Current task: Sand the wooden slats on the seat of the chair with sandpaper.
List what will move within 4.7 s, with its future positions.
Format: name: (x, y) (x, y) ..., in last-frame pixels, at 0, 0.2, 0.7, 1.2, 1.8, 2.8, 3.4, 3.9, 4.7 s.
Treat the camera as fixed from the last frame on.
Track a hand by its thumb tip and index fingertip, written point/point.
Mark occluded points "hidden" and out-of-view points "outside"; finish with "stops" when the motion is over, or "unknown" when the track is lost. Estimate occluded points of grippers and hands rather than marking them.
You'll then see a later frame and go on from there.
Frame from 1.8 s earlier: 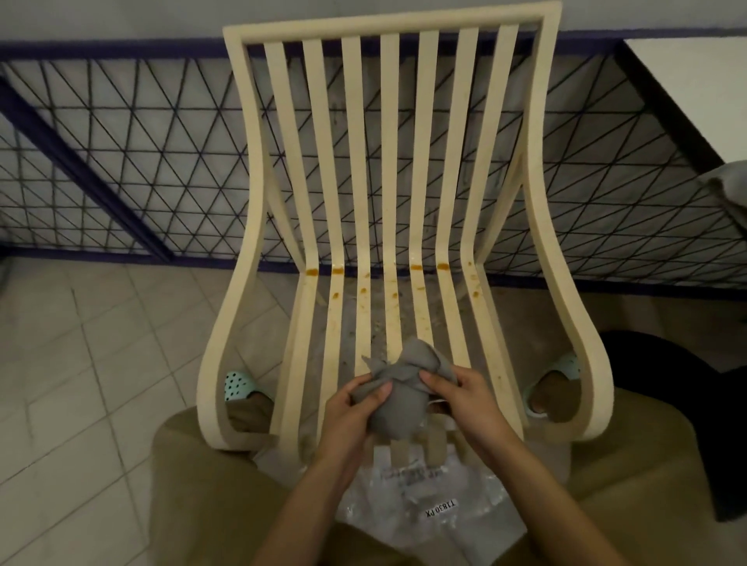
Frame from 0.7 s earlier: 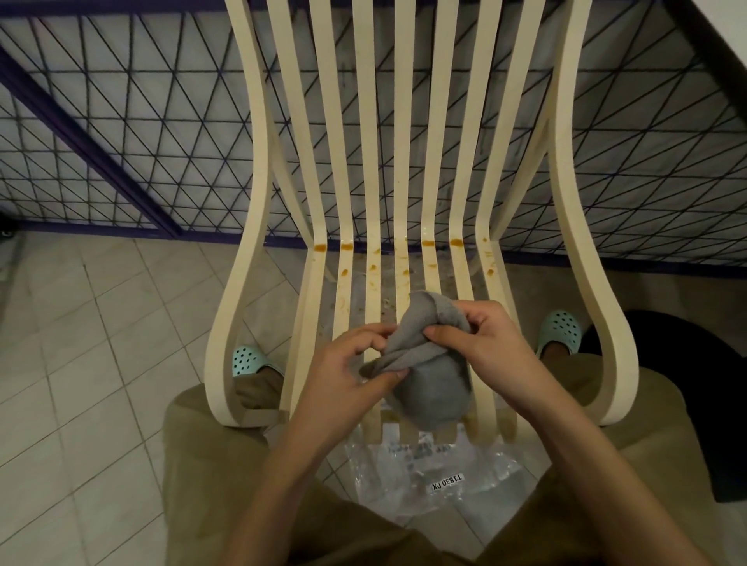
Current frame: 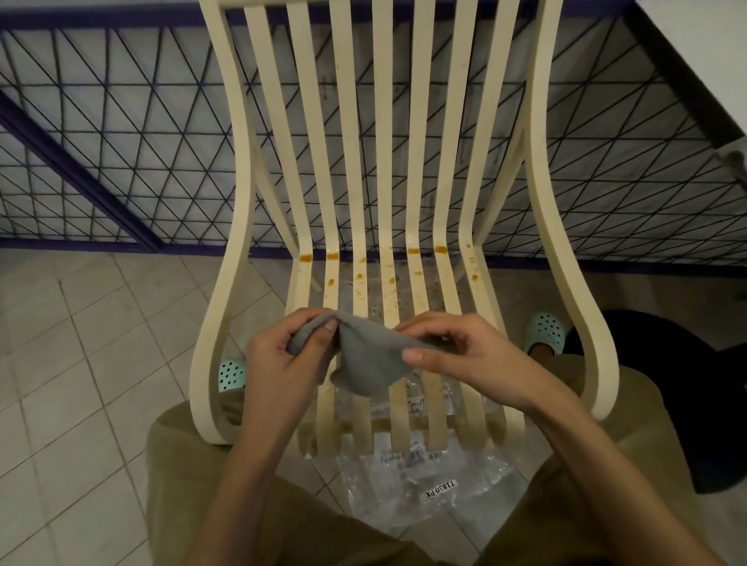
gray cloth: (368, 352) (362, 349) (381, 360) (372, 398) (376, 384) (419, 374) (384, 369) (369, 372) (303, 341)
cream slatted wooden chair: (388, 254) (388, 254) (388, 254) (388, 254) (388, 254) (388, 254) (397, 245) (404, 238) (404, 238)
left hand: (327, 321)/(343, 311) (308, 314)/(323, 304) (334, 340)/(346, 339) (362, 374)/(365, 355) (341, 332)/(372, 334) (245, 350)/(231, 316) (248, 312)/(226, 277) (343, 356)/(334, 326) (289, 351)/(285, 326)
right hand: (403, 353)/(393, 345) (417, 355)/(417, 350) (405, 336)/(405, 339) (401, 398)/(369, 353) (387, 376)/(383, 373) (433, 361)/(420, 347) (399, 360)/(381, 345) (385, 358)/(372, 342) (393, 387)/(393, 378)

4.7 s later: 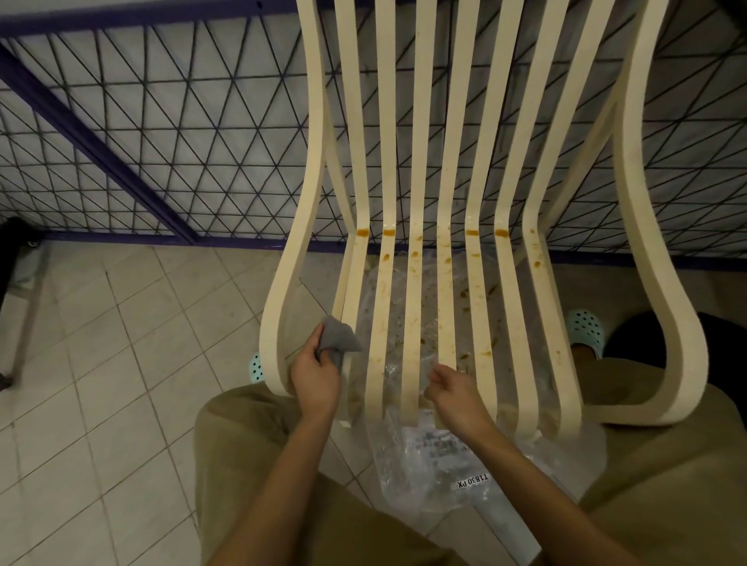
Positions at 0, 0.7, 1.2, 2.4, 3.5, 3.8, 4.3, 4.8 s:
gray cloth: (336, 340) (350, 351) (351, 323) (353, 323) (361, 262) (364, 222) (367, 237) (359, 271)
cream slatted wooden chair: (444, 236) (438, 227) (429, 218) (430, 219) (432, 209) (434, 205) (432, 206) (432, 211)
left hand: (322, 350)/(318, 324) (349, 350)/(341, 348) (357, 320)/(341, 318) (357, 323)/(338, 317) (361, 266)/(354, 266) (357, 217)/(355, 222) (364, 234)/(359, 246) (356, 268)/(351, 282)
right hand: (428, 390)/(427, 380) (425, 332)/(390, 358) (425, 324)/(394, 356) (425, 310)/(394, 345) stops

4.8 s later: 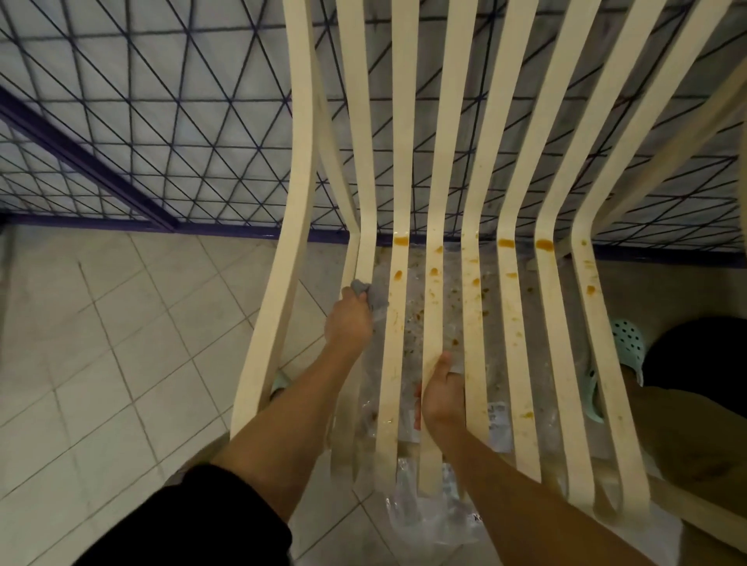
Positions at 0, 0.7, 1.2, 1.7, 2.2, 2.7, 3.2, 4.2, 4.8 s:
gray cloth: (363, 291) (357, 403) (358, 349) (368, 288) (368, 239) (371, 245) (358, 318) (365, 286) (369, 232)
left hand: (359, 289)/(354, 302) (350, 401)/(357, 411) (360, 350)/(347, 343) (366, 287)/(358, 291) (370, 243)/(362, 244) (362, 242)/(361, 250) (355, 315)/(350, 323) (370, 290)/(344, 274) (376, 240)/(351, 224)
right hand: (446, 350)/(415, 391) (447, 347)/(414, 382) (448, 345)/(413, 384) (449, 341)/(422, 373) (444, 338)/(416, 382) (443, 341)/(421, 377) (445, 344)/(415, 384) (447, 341)/(412, 386) (444, 345)/(420, 380)

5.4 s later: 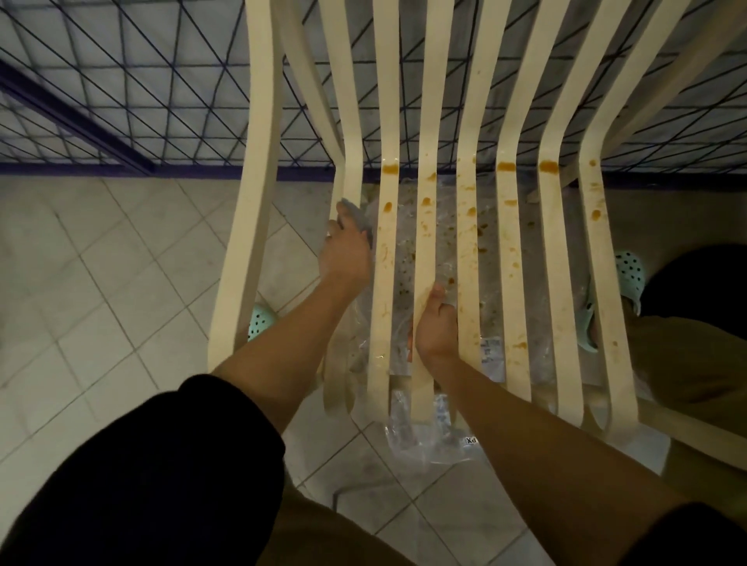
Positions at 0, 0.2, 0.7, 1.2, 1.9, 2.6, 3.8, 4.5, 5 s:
gray cloth: (356, 217) (353, 251) (346, 328) (349, 274) (354, 168) (362, 194) (345, 398) (383, 398) (355, 367)
cream slatted wooden chair: (467, 169) (468, 171) (469, 170) (467, 167) (467, 163) (470, 166) (474, 191) (477, 208) (462, 180)
left hand: (362, 231)/(335, 202) (358, 264)/(332, 235) (348, 336)/(318, 307) (353, 278)/(325, 256) (360, 176)/(333, 157) (362, 195)/(342, 183) (350, 410)/(328, 364) (351, 366)/(381, 369) (333, 292)/(334, 280)
right hand: (439, 278)/(409, 321) (442, 280)/(412, 311) (443, 271)/(425, 294) (440, 277)/(413, 316) (435, 282)/(408, 322) (439, 281)/(410, 321) (417, 365)/(411, 366) (394, 393)/(368, 359) (354, 400)/(353, 355)

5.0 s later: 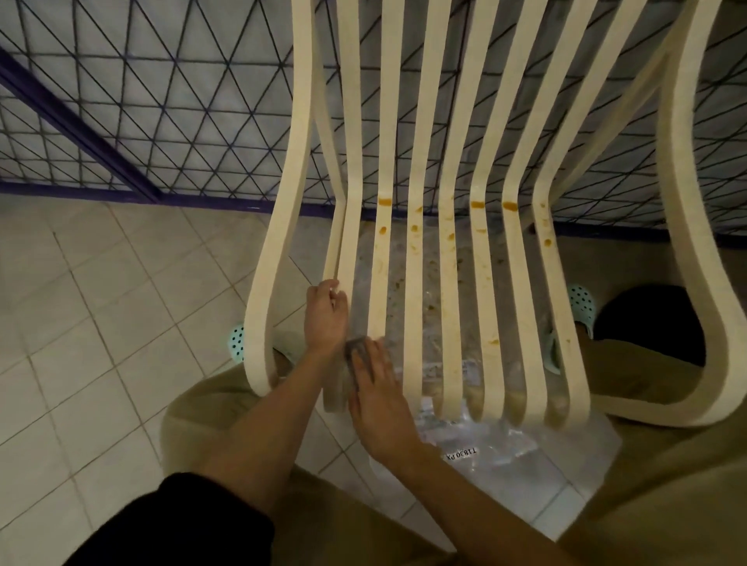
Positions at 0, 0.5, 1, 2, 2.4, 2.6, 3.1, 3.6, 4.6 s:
gray cloth: (356, 354) (363, 311) (371, 301) (365, 301) (368, 273) (372, 284) (374, 280) (369, 270) (373, 243)
left hand: (338, 292)/(338, 283) (335, 288)/(344, 310) (336, 287)/(340, 309) (341, 293)/(337, 305) (340, 296)/(336, 309) (339, 293)/(336, 307) (340, 297)/(340, 315) (347, 281)/(334, 285) (354, 262)/(338, 269)
right hand: (353, 382)/(354, 343) (361, 322)/(374, 291) (375, 320)/(391, 290) (366, 316)/(374, 286) (372, 286)/(371, 259) (366, 298)/(369, 273) (375, 291)/(372, 265) (376, 284)/(370, 255) (381, 261)/(381, 230)

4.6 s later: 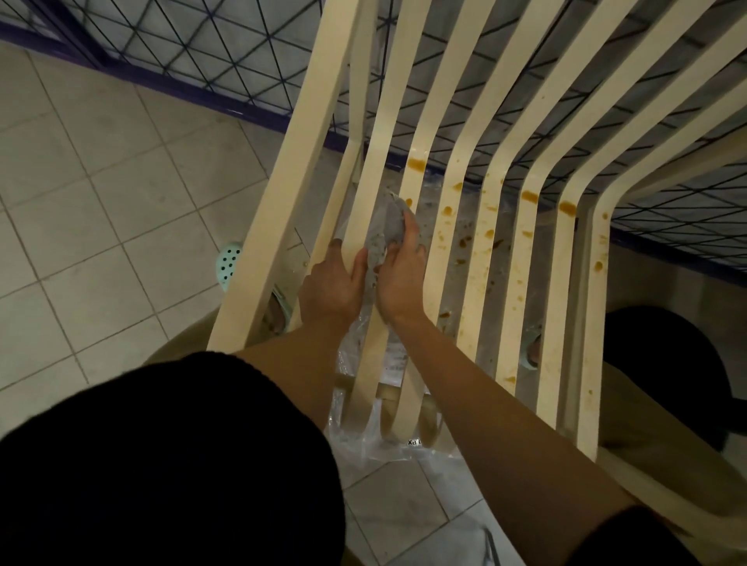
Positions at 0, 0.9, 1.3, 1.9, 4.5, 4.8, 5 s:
gray cloth: (393, 221) (398, 208) (392, 228) (391, 242) (415, 151) (408, 176) (432, 107)
left hand: (365, 244)/(339, 241) (364, 248)/(336, 237) (363, 251)/(346, 211) (366, 246)/(350, 208) (370, 247)/(353, 202) stops
right hand: (399, 247)/(408, 206) (401, 224)/(408, 187) (390, 244)/(406, 213) (387, 259)/(403, 226) (425, 148)/(403, 147) (420, 165)/(402, 154) (441, 108)/(426, 93)

